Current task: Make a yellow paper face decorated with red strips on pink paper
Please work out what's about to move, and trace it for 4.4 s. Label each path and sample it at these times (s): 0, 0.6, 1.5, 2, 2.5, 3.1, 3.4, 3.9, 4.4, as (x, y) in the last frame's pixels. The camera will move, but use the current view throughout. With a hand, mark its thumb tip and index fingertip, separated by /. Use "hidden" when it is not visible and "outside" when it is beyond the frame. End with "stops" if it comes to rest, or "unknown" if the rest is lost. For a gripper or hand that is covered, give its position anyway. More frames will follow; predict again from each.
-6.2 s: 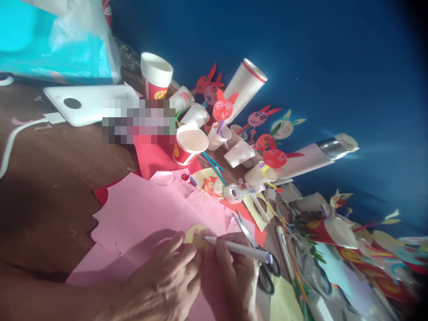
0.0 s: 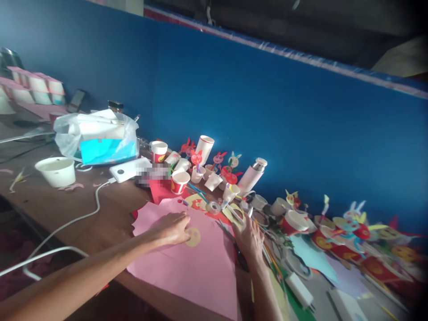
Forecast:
white marker pen: (249, 214) (233, 217) stops
round yellow paper face: (193, 237) (200, 212) (202, 207) (202, 210) (200, 213) (199, 218) (198, 216) (196, 218) (194, 225)
left hand: (188, 233)/(184, 230) (200, 210)/(196, 209) (206, 202)/(205, 207) (200, 191)/(194, 199) (206, 185)/(203, 195) (200, 202)/(196, 213) (201, 210)/(195, 217) (201, 210)/(195, 220) (193, 191)/(191, 203)
right hand: (236, 223)/(244, 214) (236, 223)/(235, 217) (207, 207)/(207, 212) (207, 206)/(206, 213) unknown

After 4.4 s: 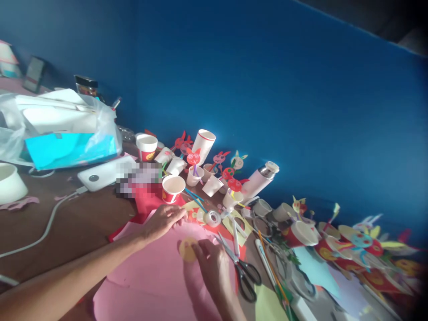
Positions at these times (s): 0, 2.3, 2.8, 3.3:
red paper sheet: (147, 200) (156, 154) (182, 178) (207, 209)
left hand: (188, 209)/(185, 222) (132, 160)/(129, 163) (157, 180)/(157, 185) (189, 214)/(184, 217)
right hand: (196, 242)/(195, 253) (171, 193)/(186, 177) unknown

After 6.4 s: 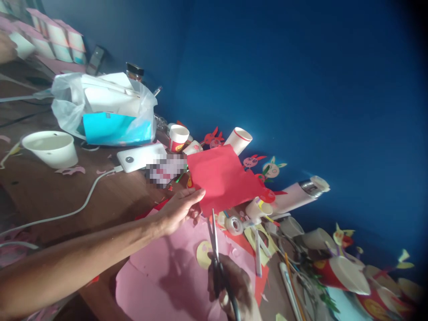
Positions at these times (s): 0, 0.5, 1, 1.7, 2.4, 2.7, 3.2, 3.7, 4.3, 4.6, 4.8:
red paper sheet: (223, 179) (231, 190) (232, 193) (229, 196) (222, 207) (222, 207) (222, 208) (223, 215) stops
left hand: (210, 192)/(199, 204) (215, 202)/(202, 216) (216, 204)/(204, 218) (216, 205)/(212, 215) (217, 224)/(219, 212) (218, 225)/(221, 210) (214, 227)/(221, 212) (214, 230)/(223, 217) (215, 231)/(219, 218) stops
right hand: (215, 301)/(206, 257) (216, 293)/(202, 253) (216, 293)/(202, 255) (218, 288)/(207, 255) (214, 280)/(207, 253) stops

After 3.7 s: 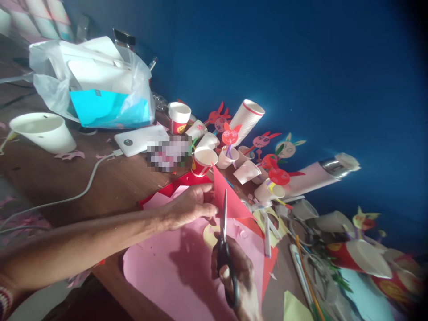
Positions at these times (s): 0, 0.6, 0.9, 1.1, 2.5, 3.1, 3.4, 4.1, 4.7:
red paper sheet: (229, 198) (229, 200) (226, 198) (227, 199) (229, 214) (226, 213) (225, 207) (229, 205) (224, 200)
left hand: (219, 214)/(229, 199) (220, 215)/(225, 201) (218, 214)/(226, 202) (218, 214)/(226, 203) (214, 219)/(223, 210) (212, 219)/(220, 214) (210, 218)/(217, 212) (218, 206)/(216, 209) (213, 202)/(214, 206)
right hand: (221, 266)/(213, 236) (222, 263)/(215, 238) (223, 265)/(215, 238) (221, 265)/(215, 234) (221, 267)/(214, 241) (224, 269)/(217, 244) (223, 266)/(214, 241) (224, 261)/(217, 235) (218, 266)/(211, 238)

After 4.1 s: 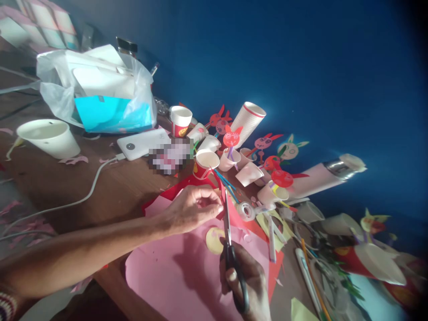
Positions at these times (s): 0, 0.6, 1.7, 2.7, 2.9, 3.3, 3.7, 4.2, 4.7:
red paper sheet: (232, 209) (226, 203) (251, 222) (247, 227) (248, 228) (249, 238) (251, 240) (252, 241) (237, 209)
black-handled scissors: (229, 243) (225, 242) (229, 247) (230, 246) (229, 247) (229, 249) (230, 250) (230, 251) (262, 248)
left hand: (221, 210)/(219, 213) (215, 205)/(216, 209) (218, 208)/(217, 210) (219, 212)/(218, 215) (218, 212)/(216, 216) (217, 214)/(215, 216) (217, 216)/(215, 217) (216, 215)/(212, 218) (215, 190)/(211, 196)
right hand: (228, 266)/(220, 239) (222, 272)/(214, 242) (228, 280)/(219, 245) (235, 279)/(220, 245) (234, 280)/(221, 247) (235, 287)/(220, 251) (235, 285)/(220, 252) (233, 284)/(220, 253) (283, 306)/(244, 243)

